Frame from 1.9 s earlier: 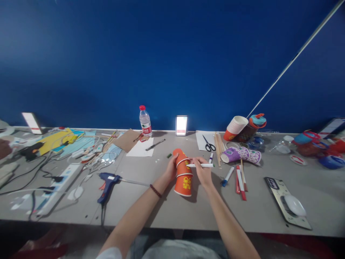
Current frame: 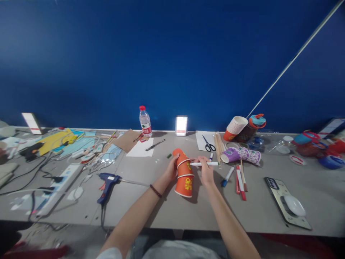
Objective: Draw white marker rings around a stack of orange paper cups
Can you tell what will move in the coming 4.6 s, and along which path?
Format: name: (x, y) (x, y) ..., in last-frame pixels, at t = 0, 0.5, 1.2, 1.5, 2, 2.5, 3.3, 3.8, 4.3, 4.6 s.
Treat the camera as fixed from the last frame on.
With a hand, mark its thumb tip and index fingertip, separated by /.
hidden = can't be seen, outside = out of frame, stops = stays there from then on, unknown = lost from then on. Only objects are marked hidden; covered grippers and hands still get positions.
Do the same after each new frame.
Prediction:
stack of orange paper cups: (184, 172) (187, 170) (181, 169) stops
white marker pen: (204, 164) (203, 163) (202, 162) (199, 163) (196, 161) stops
right hand: (199, 156)/(197, 164) (198, 155)/(192, 160) (193, 157)/(191, 158) (190, 159)/(192, 159) (188, 160)/(188, 161) stops

